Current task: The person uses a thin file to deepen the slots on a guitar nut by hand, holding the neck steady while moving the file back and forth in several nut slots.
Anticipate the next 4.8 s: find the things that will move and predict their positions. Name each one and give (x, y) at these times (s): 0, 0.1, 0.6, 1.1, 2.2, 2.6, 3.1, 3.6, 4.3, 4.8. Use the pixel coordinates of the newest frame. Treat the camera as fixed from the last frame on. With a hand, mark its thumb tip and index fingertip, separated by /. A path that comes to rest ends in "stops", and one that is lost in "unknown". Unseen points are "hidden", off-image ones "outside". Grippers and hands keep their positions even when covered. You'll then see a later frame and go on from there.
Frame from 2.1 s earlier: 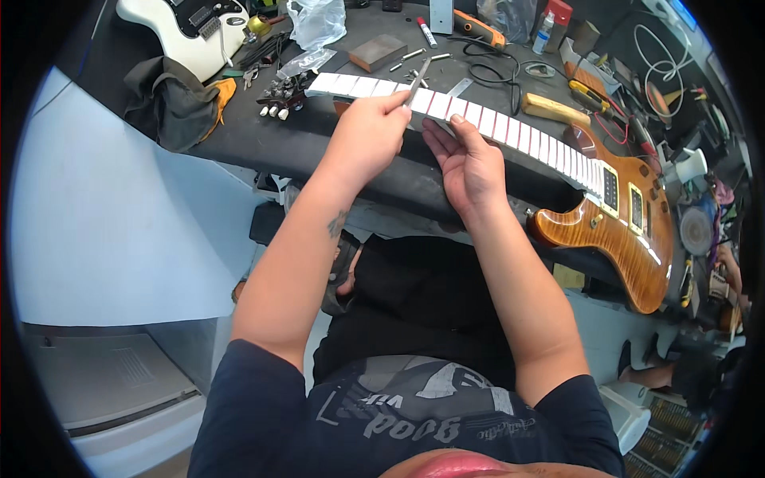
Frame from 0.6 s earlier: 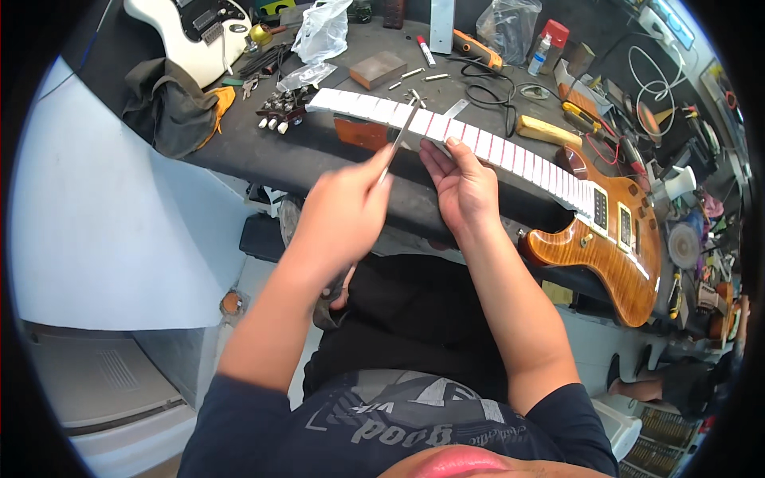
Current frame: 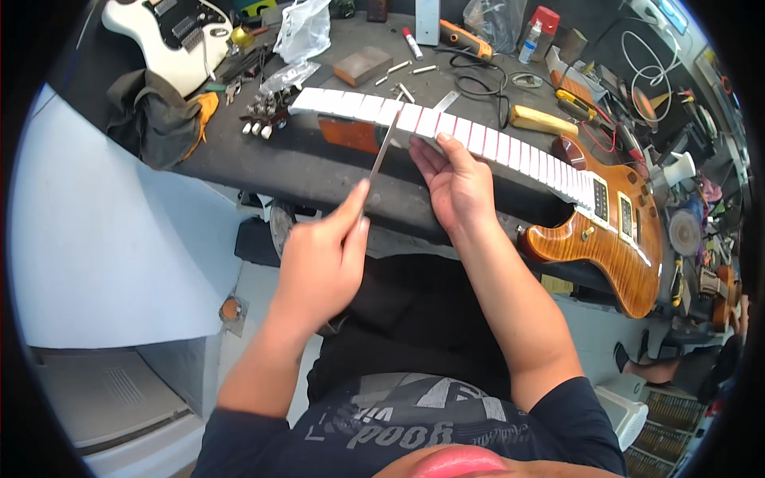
thin metal file with wooden handle: (375, 170) (391, 128) (360, 183) (389, 113) (373, 168) (382, 160) (373, 165) (379, 157) (389, 105) (393, 116)
left hand: (364, 212)/(368, 171) (378, 158)/(380, 127) (337, 249)/(344, 205) (376, 148)/(382, 121) (354, 215)/(363, 175) (365, 204)/(371, 166) (359, 213)/(365, 176) (363, 201)/(368, 162) (387, 136)/(388, 112) (386, 151)/(387, 123)

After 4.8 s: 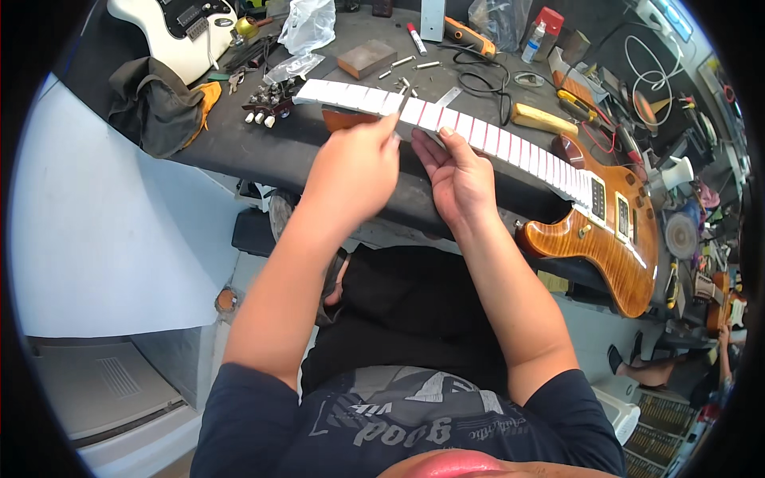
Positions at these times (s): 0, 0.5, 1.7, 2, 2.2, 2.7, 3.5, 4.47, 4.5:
thin metal file with wooden handle: (400, 111) (397, 132) (401, 101) (390, 144) (395, 112) (401, 123) (353, 195) (394, 150) (394, 137)
left hand: (392, 144)/(394, 118) (380, 175)/(384, 144) (393, 140)/(393, 112) (371, 185)/(378, 151) (386, 149)/(391, 121) (384, 165)/(388, 135) (338, 252)/(341, 206) (377, 195)/(381, 164) (382, 172)/(385, 145)

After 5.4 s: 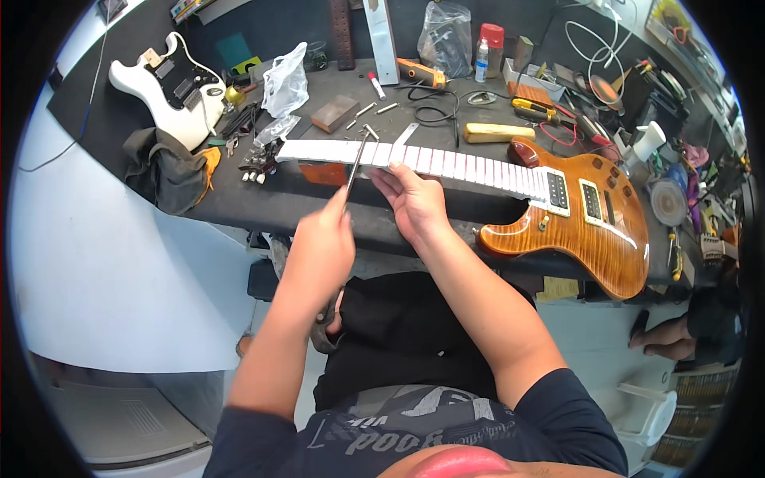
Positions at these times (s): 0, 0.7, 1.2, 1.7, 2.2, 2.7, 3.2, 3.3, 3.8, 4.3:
thin metal file with wooden handle: (351, 179) (356, 161) (322, 237) (333, 217) (347, 194) (347, 186) (351, 169) (346, 143) (330, 215) (356, 164)
left hand: (343, 209)/(345, 186) (348, 191)/(351, 171) (311, 281)/(315, 252) (330, 256)/(329, 225) (346, 228)/(346, 199) (341, 218)/(342, 193) (344, 202)/(346, 178) (345, 174)/(346, 154) (319, 262)/(323, 226) (347, 197)/(348, 171)
right hand: (390, 156)/(381, 152) (391, 157)/(384, 152) (397, 158)/(392, 150) (407, 159)/(403, 153) (404, 158)/(400, 152) (400, 156)/(394, 151) (398, 158)/(394, 150) (391, 157)/(387, 150) (400, 160)/(394, 153) (400, 158)/(394, 151)

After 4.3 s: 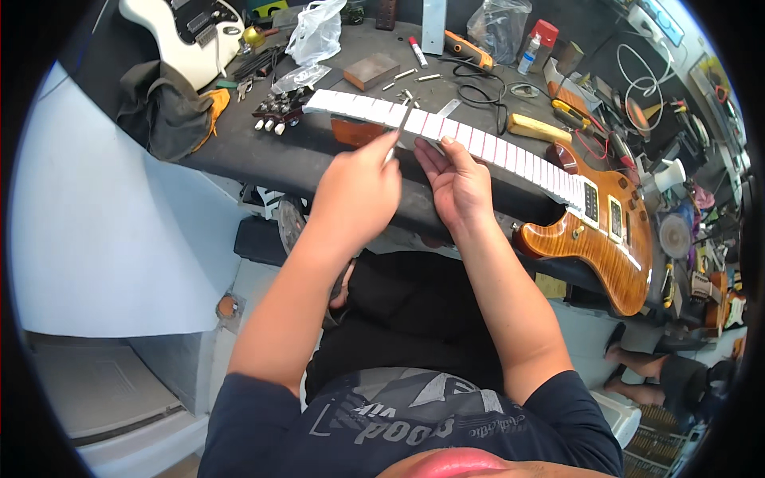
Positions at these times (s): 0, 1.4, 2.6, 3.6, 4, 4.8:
thin metal file with wooden handle: (398, 131) (390, 108) (378, 198) (393, 110) (389, 130) (366, 198)
left hand: (382, 166)/(386, 137) (384, 131)/(386, 108) (361, 243)/(367, 205) (382, 141)/(379, 126) (380, 153)/(378, 137) (355, 244)/(356, 219)

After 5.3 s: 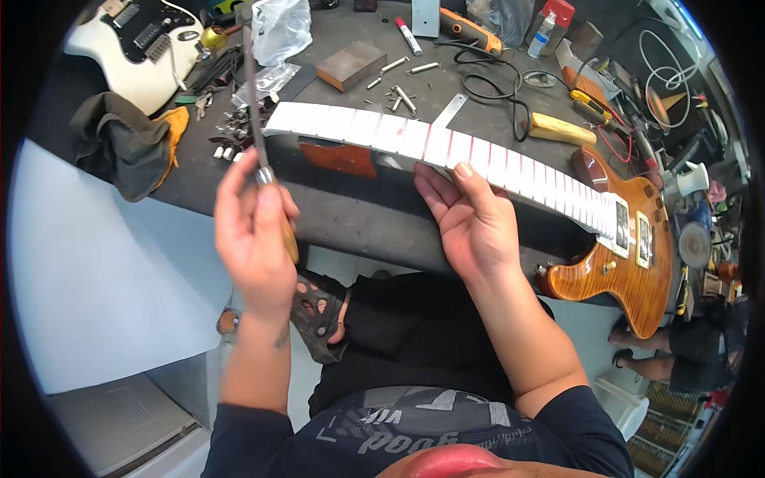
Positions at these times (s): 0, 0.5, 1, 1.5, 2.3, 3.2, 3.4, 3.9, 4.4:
thin metal file with wooden handle: (259, 137) (263, 131) (282, 141) (357, 216) (374, 188) (368, 194) (383, 125) stops
left hand: (267, 188)/(256, 153) (264, 157)/(255, 127) (290, 177)/(276, 143) (342, 277)/(344, 220) (362, 234)/(364, 195) (358, 239)/(360, 198) (384, 163)/(378, 132) (384, 160)/(381, 130) (386, 168)/(383, 131)
right hand: (464, 164)/(446, 143) (473, 182)/(455, 153) (461, 171)/(441, 148) (457, 158)/(436, 141) (447, 156)/(433, 139) (451, 151)/(432, 138) (447, 150)/(428, 136) (447, 151)/(430, 136) (447, 151)/(435, 135)

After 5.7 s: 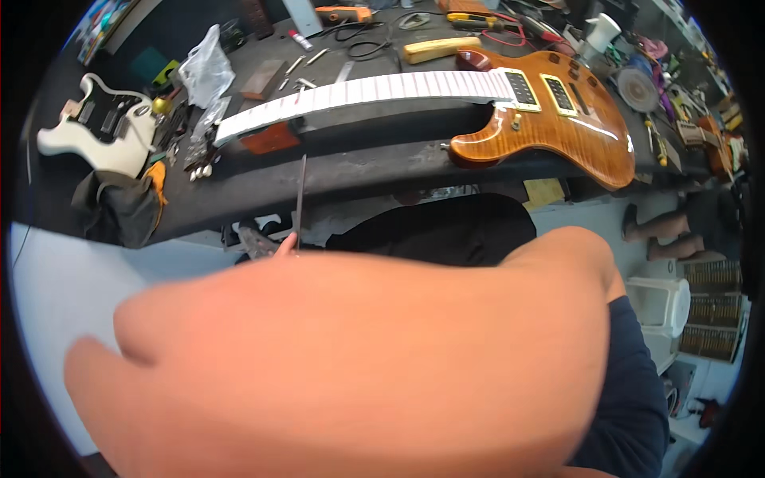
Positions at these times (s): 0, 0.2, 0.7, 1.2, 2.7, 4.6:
thin metal file with wooden handle: (299, 213) (288, 232) (239, 211) (238, 127) (269, 146) (317, 95)
left hand: (358, 273)/(354, 249) (344, 267)/(335, 247) (264, 231)/(253, 215) (297, 127)/(263, 135) (279, 152)/(259, 130) (313, 111)/(307, 96)
right hand: (262, 466)/(138, 406) outside/(249, 355) (378, 124)/(369, 119) (399, 106)/(380, 99) (348, 106)/(342, 101) (333, 96)/(323, 93)

